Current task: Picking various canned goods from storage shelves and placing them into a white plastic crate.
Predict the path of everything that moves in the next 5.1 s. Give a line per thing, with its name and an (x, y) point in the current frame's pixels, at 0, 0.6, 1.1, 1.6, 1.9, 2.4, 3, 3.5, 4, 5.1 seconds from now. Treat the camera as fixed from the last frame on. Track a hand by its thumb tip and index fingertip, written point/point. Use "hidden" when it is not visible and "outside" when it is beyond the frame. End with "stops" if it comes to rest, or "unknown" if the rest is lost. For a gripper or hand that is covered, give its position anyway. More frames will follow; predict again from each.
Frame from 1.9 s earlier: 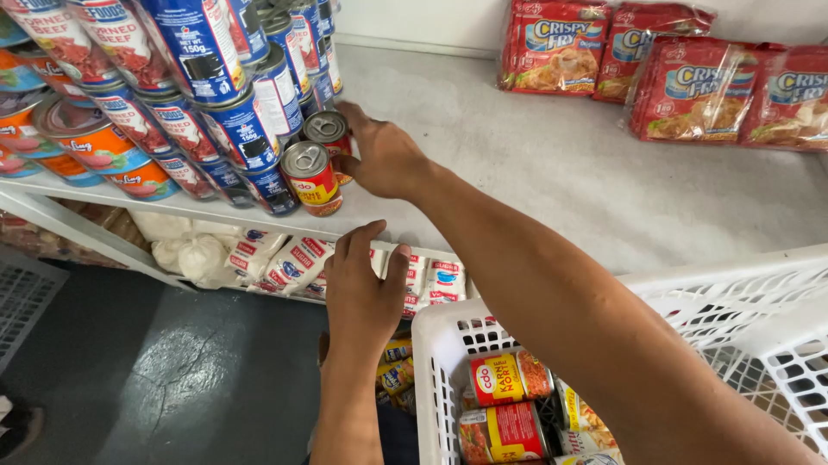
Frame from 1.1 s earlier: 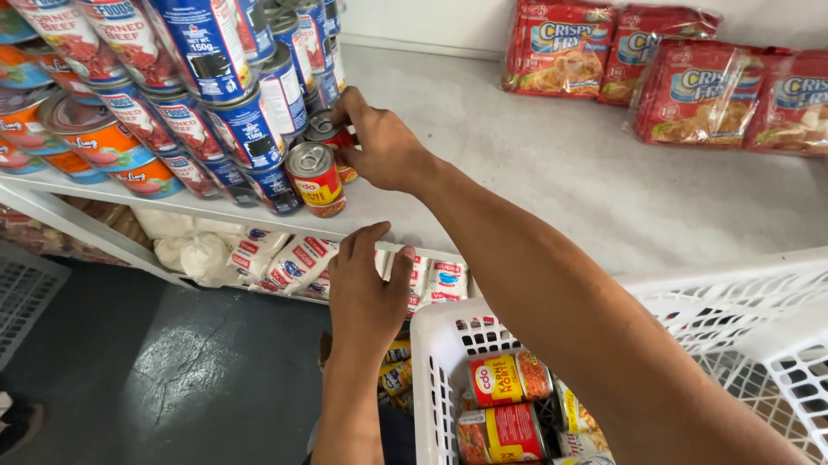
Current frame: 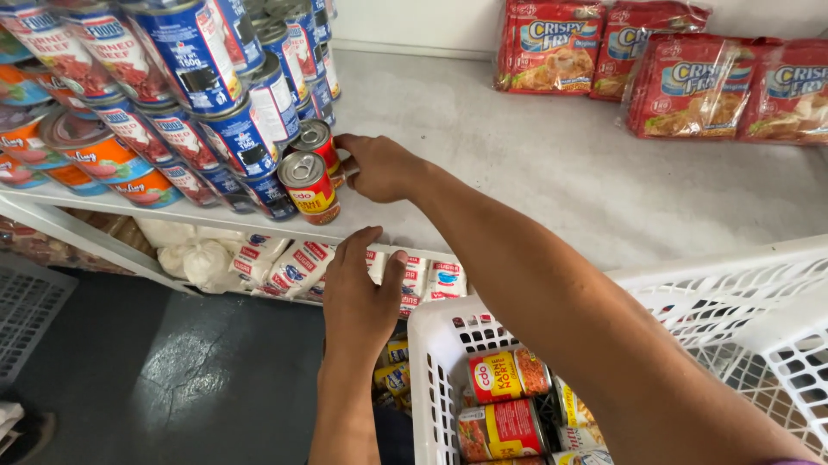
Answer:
red and yellow CDO Karne Norte can: hidden hidden hidden hidden outside outside outside outside (682, 460) (409, 218)
left hand: (400, 257)/(376, 228) (376, 236)/(333, 199) (367, 239)/(339, 212) outside/(628, 452) outside outside outside outside/(642, 422) outside/(646, 428) (456, 291)/(393, 222)
right hand: (355, 180)/(333, 140) (329, 176)/(304, 114) (358, 133)/(335, 47) (535, 338)/(513, 294) outside outside (696, 428)/(626, 346) (700, 399)/(625, 346) (706, 390)/(637, 337) (404, 206)/(405, 125)

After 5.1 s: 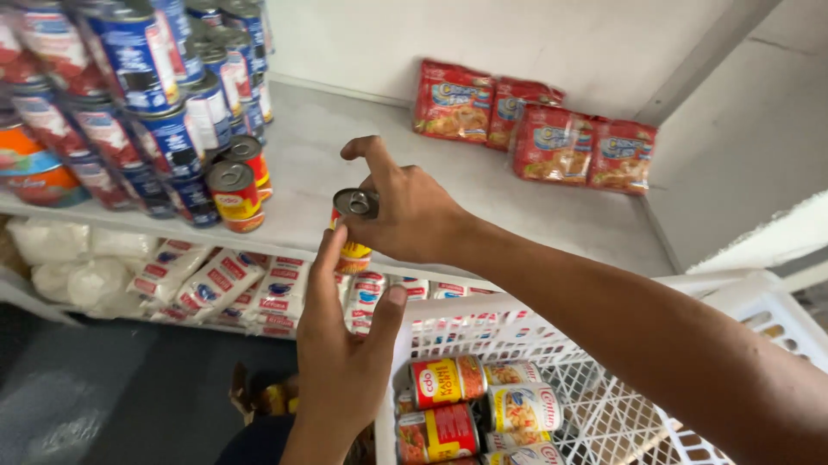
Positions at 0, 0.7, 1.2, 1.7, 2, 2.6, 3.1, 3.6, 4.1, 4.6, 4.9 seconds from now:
red and yellow CDO Karne Norte can: (353, 230) (282, 216) (286, 216) (287, 215) (287, 209) (285, 216) stops
red and yellow CDO Karne Norte can: outside outside outside outside outside outside outside outside outside (590, 463) (572, 363)
left hand: (397, 290)/(341, 229) (341, 280)/(267, 242) (346, 283)/(281, 244) (340, 279)/(278, 239) (334, 275)/(273, 235) (491, 422)/(474, 401) (513, 440)/(520, 422) outside/(541, 445) outside/(520, 444) outside/(564, 392) outside/(578, 368)
right hand: (349, 219)/(355, 148) (277, 223)/(281, 189) (282, 217)/(281, 184) (288, 222)/(288, 202) (297, 220)/(288, 189) (493, 440)/(470, 387) outside outside outside (653, 436)/(585, 361) (615, 380)/(590, 270)

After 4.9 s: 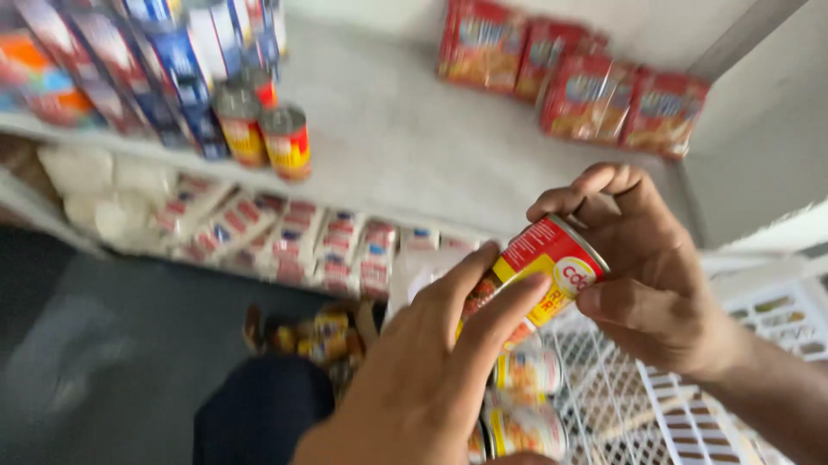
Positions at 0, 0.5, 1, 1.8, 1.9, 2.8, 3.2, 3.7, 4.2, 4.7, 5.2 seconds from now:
red and yellow CDO Karne Norte can: (537, 282) (378, 150) (334, 153) (330, 156) stops
left hand: outside/(542, 286) (498, 338)/(526, 270) (309, 225)/(246, 190) (335, 226)/(271, 182) (335, 222)/(271, 177) (448, 450)/(487, 373) (475, 386)/(478, 352) (491, 382)/(497, 346) (497, 384)/(506, 351) (496, 381)/(505, 357) (496, 393)/(511, 360)
right hand: (583, 308)/(571, 199) (393, 156)/(373, 86) (336, 160)/(312, 108) (336, 171)/(303, 100) (348, 175)/(313, 92) outside/(481, 458) outside/(480, 454) outside/(456, 457) outside/(480, 430) outside/(477, 450) outside

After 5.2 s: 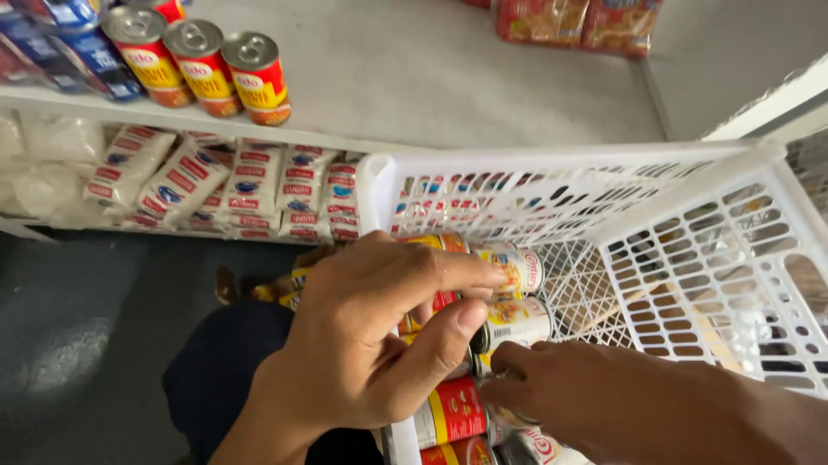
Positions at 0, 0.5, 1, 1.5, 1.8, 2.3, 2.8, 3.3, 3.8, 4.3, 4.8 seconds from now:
white Century tuna can: (512, 407) (575, 192) (356, 97) (293, 93) (268, 119) (293, 138) (303, 122) (314, 103) (305, 103) (303, 101) (301, 98)
left hand: (475, 313)/(488, 276) (403, 250)/(367, 173) (359, 197)/(318, 154) (314, 151)/(294, 117) (249, 148)/(250, 110) (300, 160)/(282, 116) (290, 153)/(253, 126) (289, 163)/(256, 129) (293, 170)/(256, 137) stops
right hand: (547, 434)/(489, 408) (609, 155)/(569, 108) (317, 36)/(378, 60) (321, 45)/(305, 112) (298, 153)/(299, 167) (279, 123)/(281, 77) (302, 108)/(298, 75) (293, 101)/(319, 60) (285, 95)/(323, 87) (288, 84)/(318, 79) (283, 86)/(317, 81)

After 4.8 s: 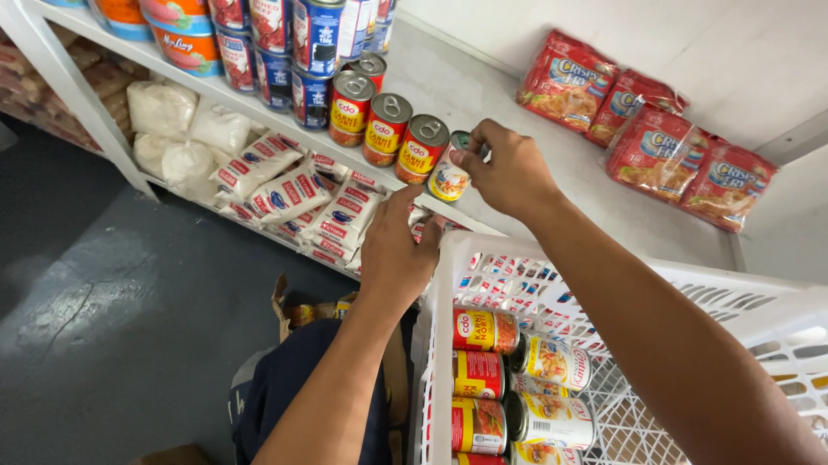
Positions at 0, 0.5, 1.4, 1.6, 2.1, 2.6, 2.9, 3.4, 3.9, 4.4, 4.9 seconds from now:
white Century tuna can: (554, 362) (554, 362) (554, 362) (554, 362) (583, 389) (601, 378) (662, 328) (662, 270) (538, 194) (498, 193) (494, 191)
left hand: (437, 221)/(415, 189) (439, 221)/(417, 187) (474, 234)/(475, 227) (476, 242)/(476, 240) (475, 250)/(446, 263) (487, 251)/(467, 261) (489, 251)/(478, 260) (497, 262)/(477, 227) (478, 237)/(467, 221) (442, 205)/(405, 179) (447, 213)/(410, 180)
right hand: (450, 156)/(474, 160) (446, 173)/(476, 172) (572, 404)/(548, 344) (564, 407)/(557, 342) (592, 424)/(586, 366) (645, 391)/(619, 336) (720, 355)/(691, 287) (714, 286)/(703, 231) (550, 195)/(535, 158) (509, 200)/(499, 166) (503, 201)/(492, 162)

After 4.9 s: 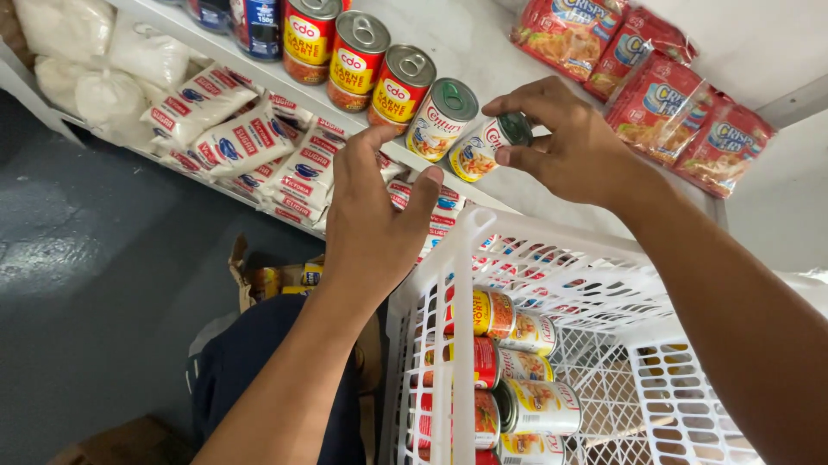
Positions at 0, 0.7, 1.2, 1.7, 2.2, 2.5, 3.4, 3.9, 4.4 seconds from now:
white Century tuna can: (540, 407) (540, 407) (540, 407) (540, 407) (588, 419) (570, 412) (666, 429) (663, 416) (661, 412)
left hand: (434, 174)/(388, 129) (458, 183)/(416, 134) (605, 369)/(579, 339) (606, 356)/(569, 370) (565, 304)/(546, 310) (576, 317)/(564, 323) (581, 325)/(571, 324) (577, 318)/(570, 320) (579, 320)/(576, 326)
right hand: (499, 159)/(489, 109) (525, 162)/(538, 84) (617, 345)/(633, 300) (562, 463)/(540, 386) outside/(592, 387) (588, 446)/(573, 378) (710, 375)/(647, 364) (701, 355)/(653, 374) (699, 353)/(652, 370)

